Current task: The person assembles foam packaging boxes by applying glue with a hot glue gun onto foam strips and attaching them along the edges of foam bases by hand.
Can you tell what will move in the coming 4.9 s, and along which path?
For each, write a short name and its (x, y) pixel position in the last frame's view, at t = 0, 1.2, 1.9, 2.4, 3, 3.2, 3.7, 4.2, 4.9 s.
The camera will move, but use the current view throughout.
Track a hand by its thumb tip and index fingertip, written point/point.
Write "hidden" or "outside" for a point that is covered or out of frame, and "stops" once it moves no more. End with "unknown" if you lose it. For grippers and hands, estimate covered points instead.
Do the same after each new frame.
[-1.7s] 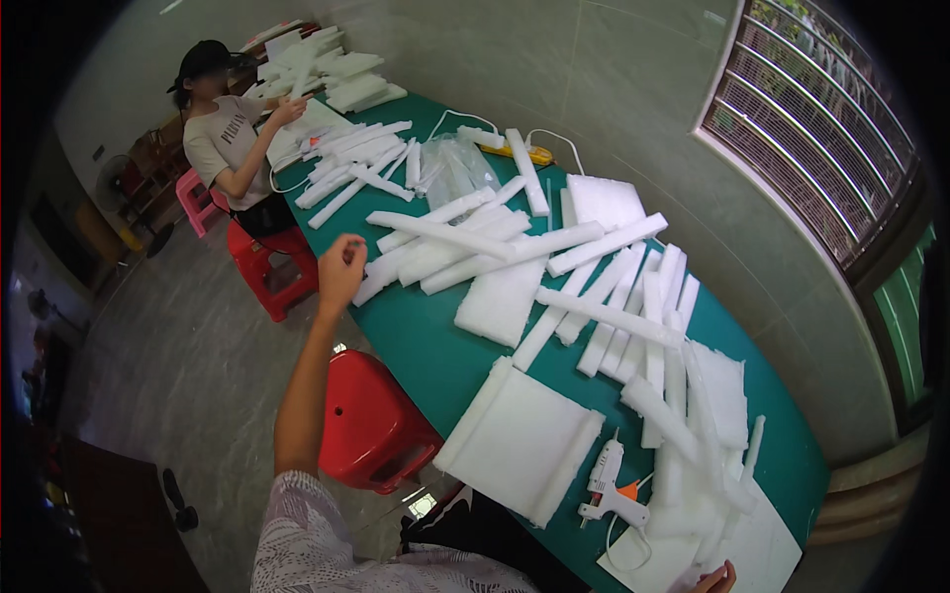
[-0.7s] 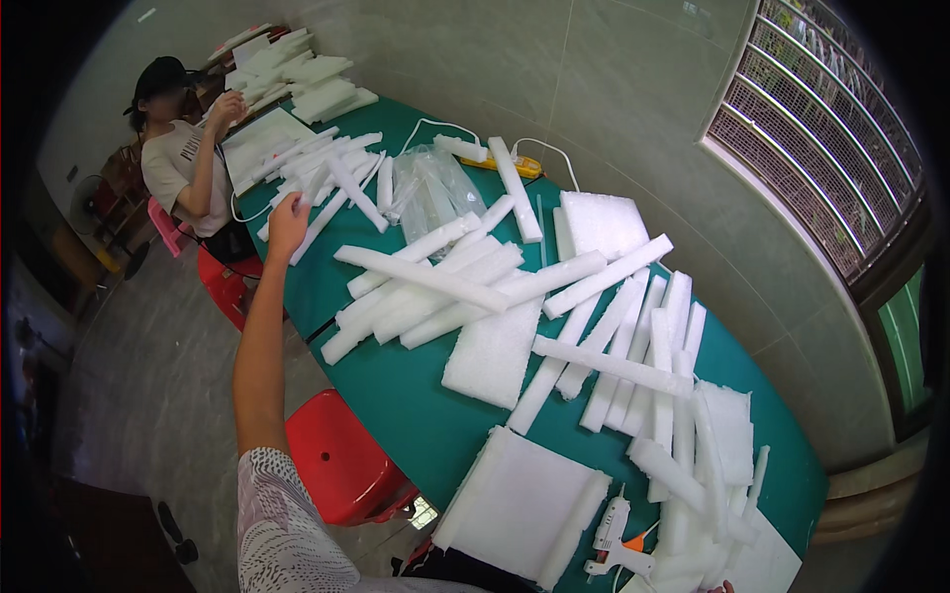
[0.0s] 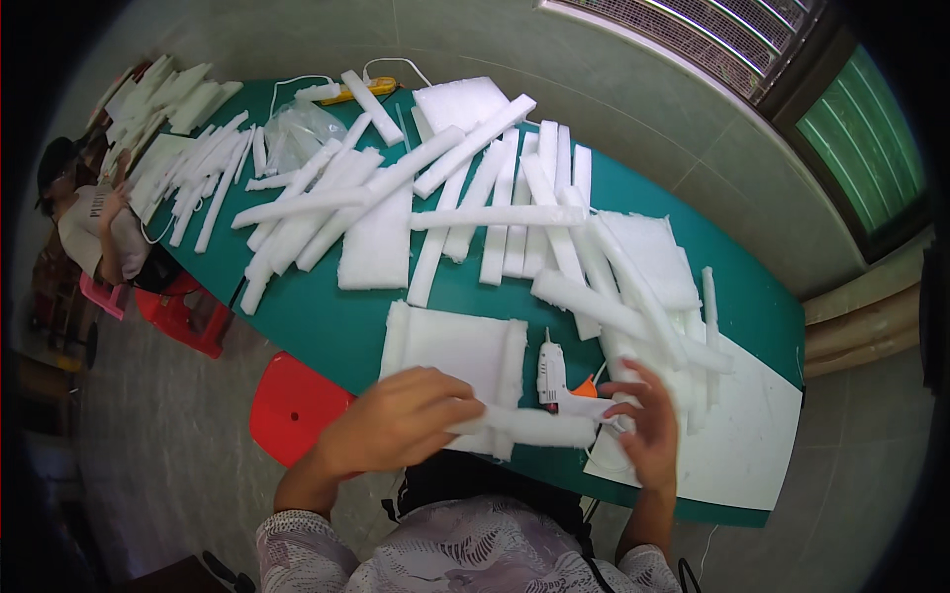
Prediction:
square white foam base with edge strips: (454, 363) (464, 397) (473, 442) (378, 423) (373, 413) (392, 412) (420, 410) (434, 416) (457, 426)
short ragged white foam strip: (522, 425) (618, 417) (512, 405) (547, 475) stops
white hot glue gun with orange trigger: (561, 385) (561, 385) (561, 385) (561, 385) (608, 403) (652, 388) (641, 422) (627, 407) (566, 470)
left hand: (444, 432)/(469, 403) (421, 342)/(405, 304) (426, 425)/(407, 319) (310, 421)/(274, 335) (300, 426)/(256, 321) (315, 426)/(271, 319) (346, 429)/(299, 321) unknown
right hand: (624, 427)/(638, 374) (636, 448)/(644, 422) (575, 417)/(569, 382) (591, 410)/(587, 372) (626, 427)/(623, 402) (647, 426)/(636, 398) (653, 445)/(620, 417) (635, 433)/(619, 415) (585, 470)/(560, 442)

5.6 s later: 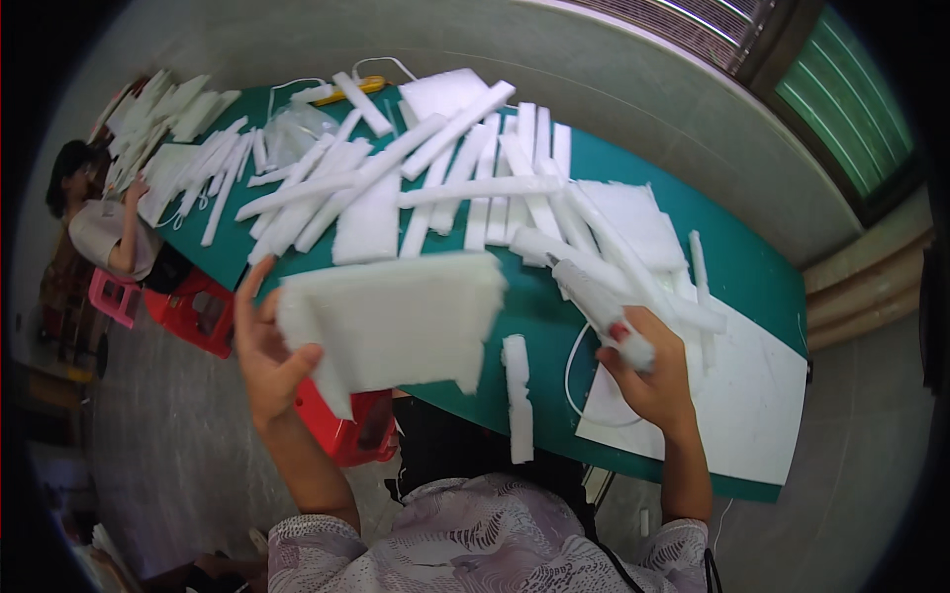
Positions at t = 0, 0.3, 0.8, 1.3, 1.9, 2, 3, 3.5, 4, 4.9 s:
square white foam base with edge strips: (392, 323) (351, 325) (378, 338) (444, 388) (462, 406) (463, 405) (470, 389) stops
short ragged white foam strip: (518, 397) (518, 397) (508, 389) (427, 377) (469, 369) (476, 368) (489, 331) (497, 329) (495, 322) (482, 324)
white hot glue gun with orange trigger: (601, 311) (597, 331) (587, 308) stops
left hand: (325, 350)/(272, 258) (283, 348)/(230, 279) (316, 364)/(261, 280) (381, 409)/(333, 288) (395, 406)/(389, 339) (391, 405)/(382, 339) (406, 360)/(401, 293) (412, 353)/(412, 296) (415, 345)/(416, 289) (417, 343)/(419, 292)
right hand: (602, 359)/(610, 327) (620, 361)/(623, 323) (518, 423)/(527, 386) (557, 383)/(535, 340) (548, 399)/(517, 345) (567, 400)/(536, 336) (563, 377)/(557, 327) (563, 372)/(558, 331) (563, 365)/(557, 321) (565, 359)/(559, 321)

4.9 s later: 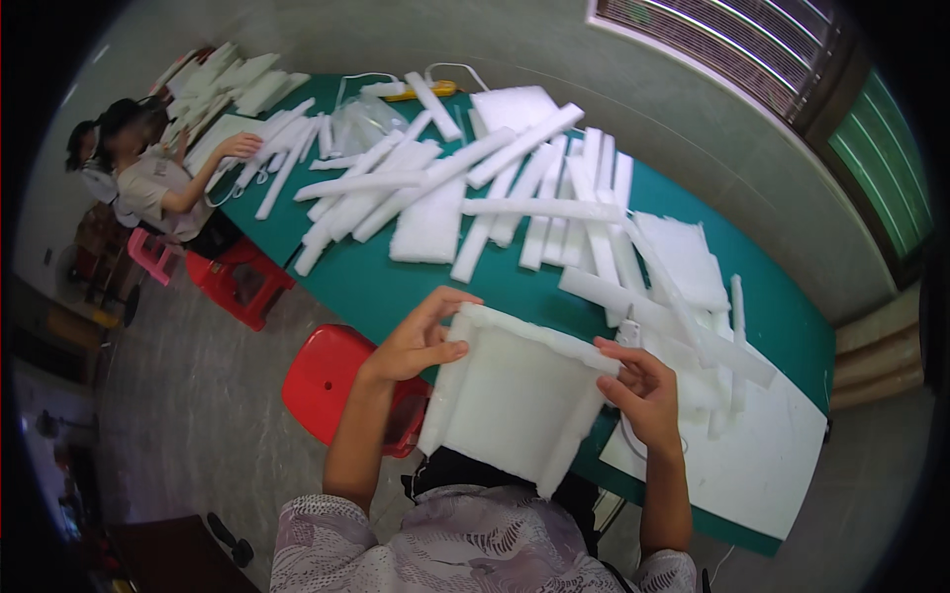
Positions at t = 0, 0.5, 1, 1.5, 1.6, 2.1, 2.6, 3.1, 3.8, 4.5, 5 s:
square white foam base with edge strips: (515, 400) (505, 400) (516, 383) (598, 355) (597, 348) (593, 320) (606, 306) (585, 302) (553, 296) (510, 338) (510, 337)
short ragged white foam strip: (539, 337) (536, 338) (555, 321) (657, 298) (661, 290) (673, 278) (694, 305) (629, 335) (523, 377) (516, 378) (514, 376)
white hot glue gun with orange trigger: (629, 338) (629, 338) (629, 338) (629, 338) (629, 338) (629, 338) (629, 338) (629, 338) (629, 338) (620, 367) (665, 378)
straight white foam strip: hidden hidden hidden hidden hidden (283, 115) (482, 288) (503, 287) (439, 267) stops
left hand: (465, 346)/(474, 298) (465, 344)/(474, 281) (425, 301)/(436, 254) (321, 156)/(319, 153) (333, 153)/(327, 146) (295, 149)/(292, 136) (486, 383)/(465, 310) (497, 382)/(481, 321) (463, 355)/(448, 322) (447, 369)/(427, 321) (451, 369)/(436, 324)
right hand: (603, 383)/(603, 346) (602, 381)/(617, 320) (600, 392)/(624, 314) (676, 361)/(700, 316) (676, 355)/(699, 314) (679, 353)/(690, 322) (666, 383)/(693, 348) unknown

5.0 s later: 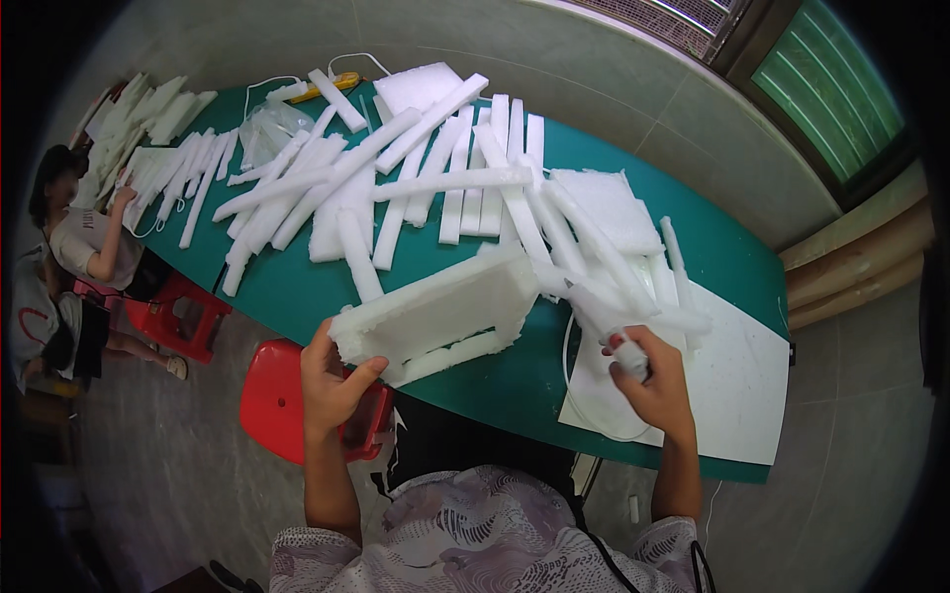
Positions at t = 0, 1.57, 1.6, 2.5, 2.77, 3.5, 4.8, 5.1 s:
square white foam base with edge strips: (438, 316) (442, 315) (441, 315) (441, 310) (443, 319) (465, 366) (496, 362) (485, 359)
short ragged white foam strip: (450, 354) (449, 355) (448, 355) (425, 364) (438, 359) (450, 377) (478, 380) (473, 382)
white hot glue gun with orange trigger: (609, 329) (622, 306) (624, 308) (498, 336) (639, 289) (608, 305) stops
straight white foam strip: (358, 256) (358, 256) (358, 256) (358, 256) (358, 256) (358, 256) (489, 335) (475, 324)
left hand: (384, 359)/(361, 317) (385, 359)/(364, 316) (386, 358)/(365, 315) (397, 357)/(376, 310) (389, 363)/(366, 316) (403, 408)/(386, 342) (450, 372)/(494, 334) (446, 369)/(484, 323)
right hand: (618, 367)/(618, 334) (640, 344)/(620, 324) (646, 345)/(624, 323) (519, 390)/(507, 365) (631, 326)/(637, 298) (598, 370)/(601, 286) (521, 384)/(566, 288) (521, 380)/(554, 309)

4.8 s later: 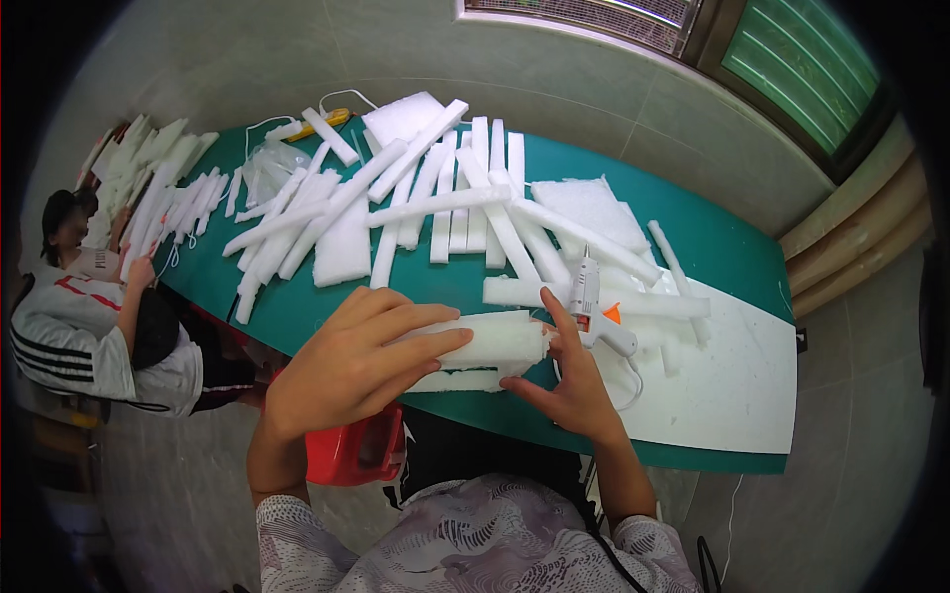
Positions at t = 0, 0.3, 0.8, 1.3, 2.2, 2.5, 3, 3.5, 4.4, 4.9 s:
square white foam base with edge strips: (475, 363) (463, 360) (437, 354) (438, 352) (441, 357) (438, 352) (475, 355) outside hidden hidden
short ragged white foam strip: (460, 381) (454, 382) (433, 384) (435, 382) (440, 378) (440, 385) (476, 448) hidden hidden hidden
straight white foam strip: (468, 339) (458, 332) (438, 327) (441, 321) (441, 336) (438, 321) (477, 259) outside hidden hidden
left hand: (429, 372)/(463, 334) (427, 371)/(456, 326) (380, 382)/(370, 334) (373, 363)/(372, 328) (374, 370)/(371, 338) (371, 358)/(344, 291) (330, 316)/(338, 253) (418, 314)/(423, 285) (441, 331)/(438, 305) (314, 312)/(308, 299)
right hand: (507, 386)/(541, 292) (505, 381)/(522, 309) (509, 370)/(519, 312) (506, 361)/(517, 305) (513, 375)/(518, 320) (511, 377)/(540, 282) (561, 366)/(583, 296) outside unknown

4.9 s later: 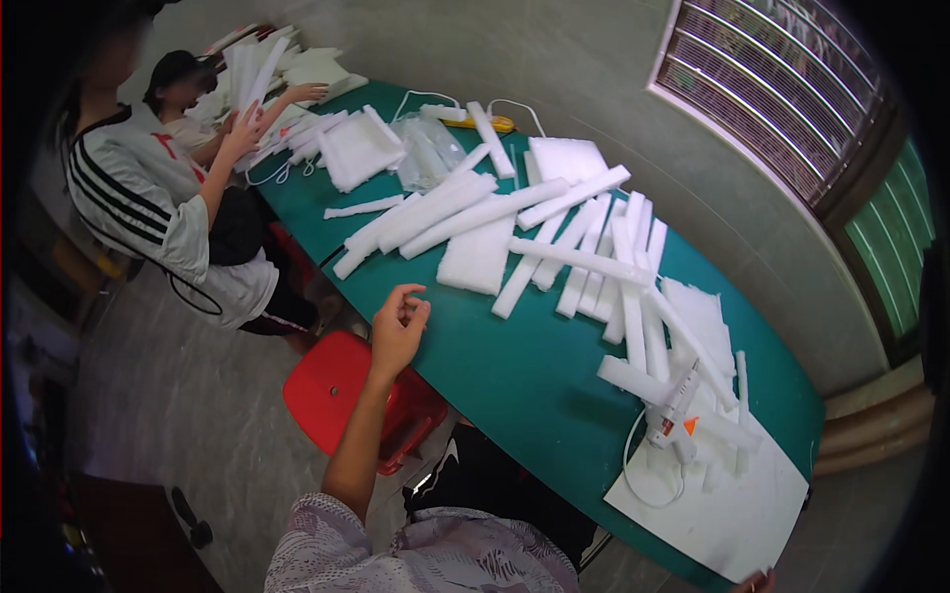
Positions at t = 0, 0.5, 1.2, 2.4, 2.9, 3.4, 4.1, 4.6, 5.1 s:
square white foam base with two edge strips: (361, 148) (361, 148) (361, 148) (361, 148) (361, 149) (368, 174) (512, 373) stops
left hand: (425, 304)/(424, 289) (436, 314)/(434, 303) (434, 313)/(432, 306) (330, 185)/(324, 187) (334, 160)/(329, 172) (312, 197)/(328, 190) (406, 298)/(411, 287) (427, 303)/(431, 296) (463, 328)/(475, 315)
right hand: (763, 573)/(770, 575) (715, 509)/(715, 511) (712, 508)/(719, 511) (711, 508)/(716, 511) (710, 509)/(713, 512) (711, 507)/(715, 510) (712, 504)/(715, 508) (711, 503)/(715, 506) (711, 511)/(714, 510)

